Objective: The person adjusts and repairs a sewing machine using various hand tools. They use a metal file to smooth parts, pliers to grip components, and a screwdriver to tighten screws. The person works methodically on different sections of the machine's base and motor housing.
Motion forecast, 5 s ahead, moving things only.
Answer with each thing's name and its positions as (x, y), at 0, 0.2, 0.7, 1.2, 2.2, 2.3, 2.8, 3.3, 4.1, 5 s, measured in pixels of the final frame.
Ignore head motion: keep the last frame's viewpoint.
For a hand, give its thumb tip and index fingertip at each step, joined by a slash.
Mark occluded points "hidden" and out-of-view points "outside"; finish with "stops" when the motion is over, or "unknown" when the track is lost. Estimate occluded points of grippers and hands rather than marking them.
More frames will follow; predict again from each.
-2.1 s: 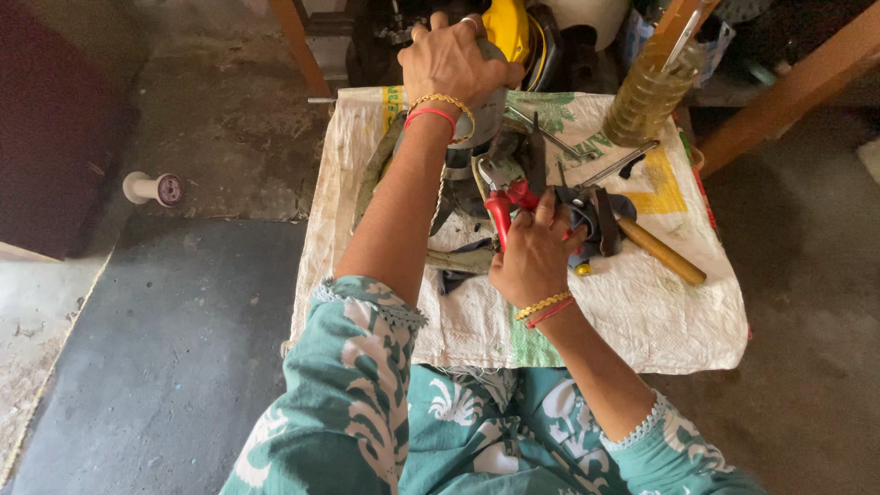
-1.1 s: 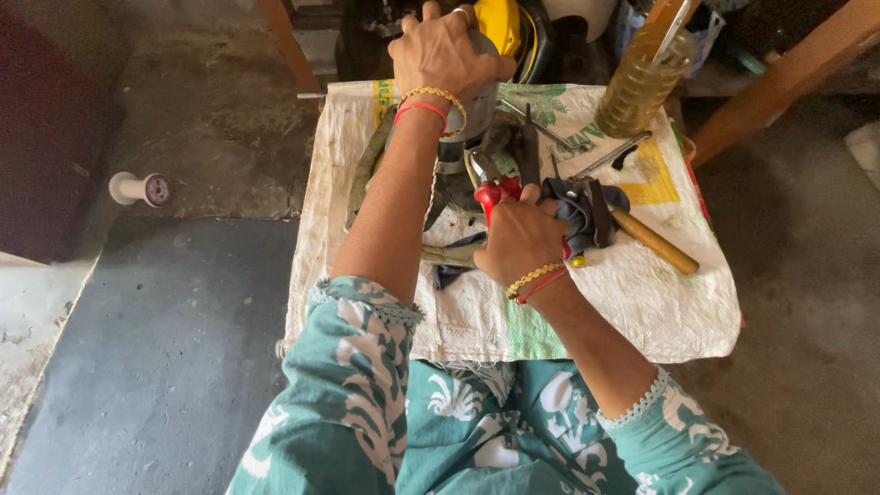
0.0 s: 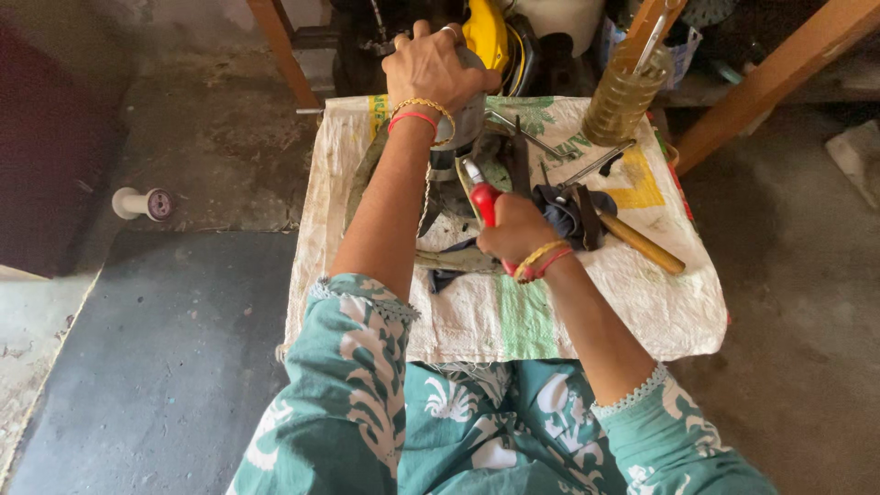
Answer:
red-handled pliers: (485, 201) (517, 222) (513, 189) (511, 189) (524, 180) (523, 177) (521, 179) (520, 187) (508, 193) (505, 197)
right hand: (493, 243)/(503, 242) (510, 245)/(500, 234) (519, 226)/(526, 200) (514, 213)/(522, 186) (531, 197)/(536, 177) (532, 198)/(537, 176) (525, 200)/(533, 181) (528, 210)/(533, 182) (505, 246)/(525, 208) (506, 245)/(520, 207)

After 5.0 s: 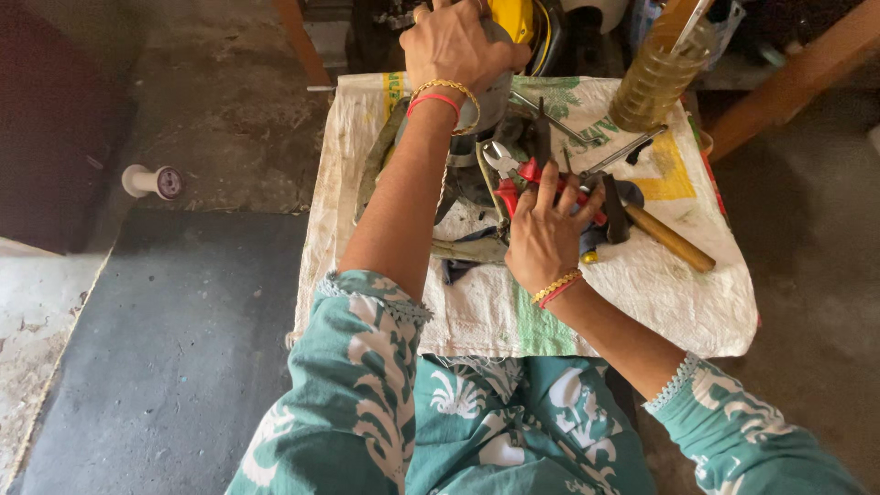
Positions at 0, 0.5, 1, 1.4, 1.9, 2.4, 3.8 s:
red-handled pliers: (524, 184) (522, 183) (522, 183) (516, 189) (575, 191) (573, 202) (604, 201)
long metal file: (542, 143) (542, 143) (542, 143) (542, 143) (542, 143) (542, 143) (638, 200)
left hand: (523, 55)/(480, 17) (516, 56)/(477, 12) (516, 60)/(480, 16) (521, 51)/(478, 13) (519, 45)/(487, 42) (505, 45)/(484, 44) (540, 100)/(519, 22)
right hand: (522, 235)/(539, 196) (521, 230)/(539, 184) (523, 234)/(540, 187) (519, 233)/(523, 188) (570, 224)/(584, 195) (566, 218)/(586, 201) (638, 245)/(607, 218)

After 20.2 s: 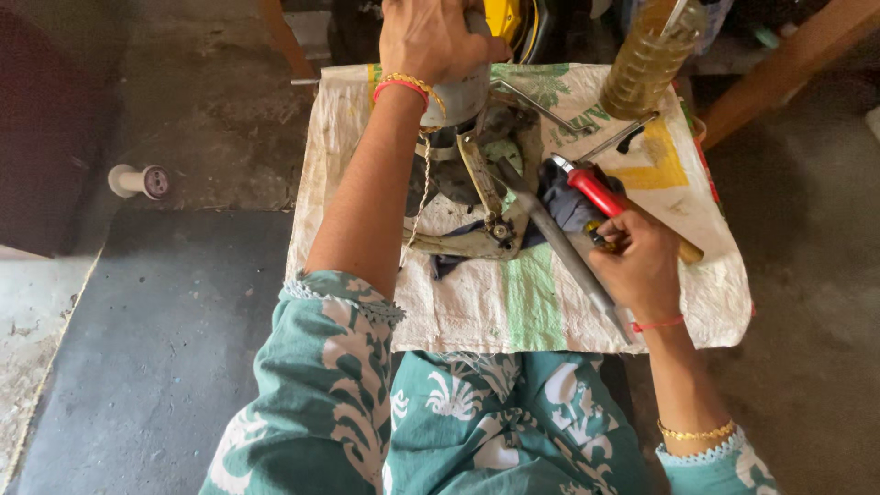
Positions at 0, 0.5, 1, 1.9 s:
yellow screwdriver: (597, 231) (630, 187) (589, 150) (562, 83)
right hand: (598, 246)/(607, 230) (683, 194)/(692, 176) (536, 179)/(544, 176) (480, 134)/(489, 131)

